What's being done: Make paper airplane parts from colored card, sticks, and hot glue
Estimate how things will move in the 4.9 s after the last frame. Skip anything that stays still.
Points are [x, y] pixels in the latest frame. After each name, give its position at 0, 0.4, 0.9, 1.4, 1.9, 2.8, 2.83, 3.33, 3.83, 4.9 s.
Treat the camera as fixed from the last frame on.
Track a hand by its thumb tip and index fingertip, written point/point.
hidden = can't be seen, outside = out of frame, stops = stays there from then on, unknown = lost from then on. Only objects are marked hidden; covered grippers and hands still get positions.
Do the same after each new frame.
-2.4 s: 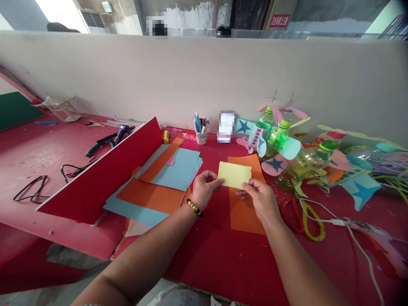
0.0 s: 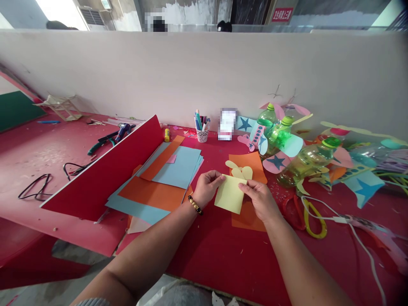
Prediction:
pale yellow card: [230, 194] [230, 191] [233, 195] [227, 187] [227, 190] [225, 205] [224, 204] [225, 201] [230, 199] [227, 180]
left hand: [227, 177]/[222, 184] [224, 175]/[219, 182] [228, 178]/[222, 185] [221, 172]/[216, 179] [222, 174]/[219, 171] [226, 190]/[224, 191] [224, 189]/[223, 190] [228, 189]/[227, 191] [220, 178]/[216, 180] [224, 179]/[226, 175]
right hand: [241, 185]/[236, 188] [237, 187]/[238, 196] [242, 182]/[239, 192] [233, 188]/[236, 200] [234, 191]/[240, 202] [239, 198]/[245, 208] [241, 197]/[246, 207] [236, 191]/[239, 200] [246, 188]/[249, 196] [302, 217]/[305, 208]

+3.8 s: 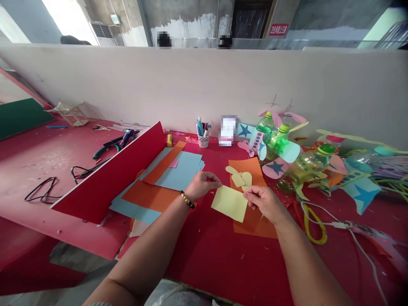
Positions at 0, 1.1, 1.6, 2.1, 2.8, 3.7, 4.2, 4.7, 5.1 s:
pale yellow card: [230, 203] [228, 185] [228, 188] [228, 199] [234, 172] [218, 163] [242, 180] [238, 199] [217, 154]
red and yellow scissors: [303, 216] [298, 211] hidden hidden [264, 169] [244, 185] [262, 186] [250, 186] [241, 187]
left hand: [221, 182]/[217, 184] [224, 183]/[227, 180] [225, 183]/[223, 185] [229, 193]/[227, 186] [226, 168]/[234, 166] [219, 161]/[219, 158] [242, 178]/[242, 176] [236, 192]/[236, 190] [215, 158]/[216, 157]
right hand: [246, 193]/[249, 201] [302, 223]/[305, 214] unknown

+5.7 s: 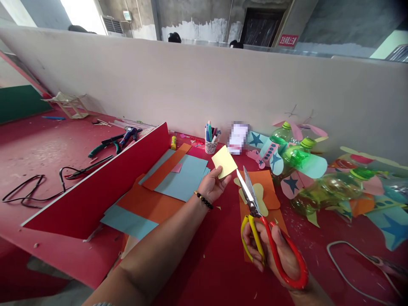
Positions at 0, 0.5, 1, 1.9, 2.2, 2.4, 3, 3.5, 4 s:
pale yellow card: [224, 162] [224, 162] [224, 162] [222, 161] [225, 162] [227, 168] [229, 166] [236, 169] [227, 179]
left hand: [222, 168]/[224, 167] [222, 168]/[224, 167] [221, 168]/[224, 167] [222, 166]/[222, 168] [222, 166]/[218, 159] [222, 166]/[215, 157] [227, 171]/[225, 160] [235, 178]/[230, 160] [221, 164]/[219, 166]
right hand: [275, 224]/[250, 237] [275, 224]/[250, 238] [274, 223]/[252, 239] [269, 228]/[250, 237] [267, 226]/[252, 236] [269, 226]/[253, 236] [271, 227]/[251, 234] [267, 226]/[255, 221] [268, 228]/[260, 233]

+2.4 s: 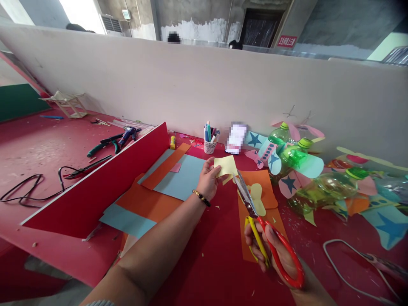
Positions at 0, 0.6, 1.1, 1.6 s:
pale yellow card: [226, 167] [227, 165] [234, 169] [226, 178]
left hand: [221, 166]/[214, 157] [225, 170]/[224, 159] [233, 178]/[229, 159] [220, 163]/[217, 166]
right hand: [266, 224]/[251, 235] [268, 225]/[249, 233] [264, 225]/[253, 220] [265, 226]/[258, 232]

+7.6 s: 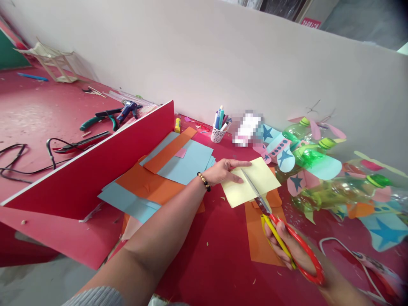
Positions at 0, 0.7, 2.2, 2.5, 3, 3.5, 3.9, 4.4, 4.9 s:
pale yellow card: [250, 182] [246, 183] [237, 194] [242, 208] [256, 195] [248, 191] [243, 178] [238, 171] [253, 184]
red and yellow scissors: [269, 215] [268, 214] [288, 208] [271, 190] [298, 195] [284, 192] [286, 193] [289, 205] [291, 214]
left hand: [244, 183]/[251, 165] [245, 185]/[252, 163] [246, 190]/[246, 149] [249, 202]/[261, 162] [260, 185]/[260, 176] [260, 188]/[254, 189] [248, 171]/[244, 175] [241, 165]/[238, 168] [257, 176]/[252, 179]
right hand: [277, 222]/[271, 240] [274, 220]/[269, 235] [274, 219]/[274, 218] [254, 196]/[262, 194] [270, 198]/[280, 196] [264, 198]/[271, 198] [275, 198]/[281, 198] [291, 216]/[295, 214] [291, 199]/[286, 195]

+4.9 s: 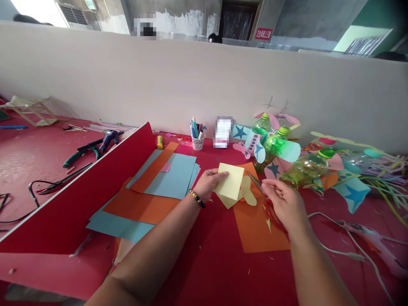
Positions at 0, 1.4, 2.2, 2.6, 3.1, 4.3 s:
pale yellow card: [229, 181] [230, 197] [226, 192] stops
right hand: [264, 186]/[263, 184] [235, 183]/[234, 182] [230, 179]/[230, 178] [231, 178]/[229, 178] [229, 181]/[228, 180] [231, 181]/[230, 181]

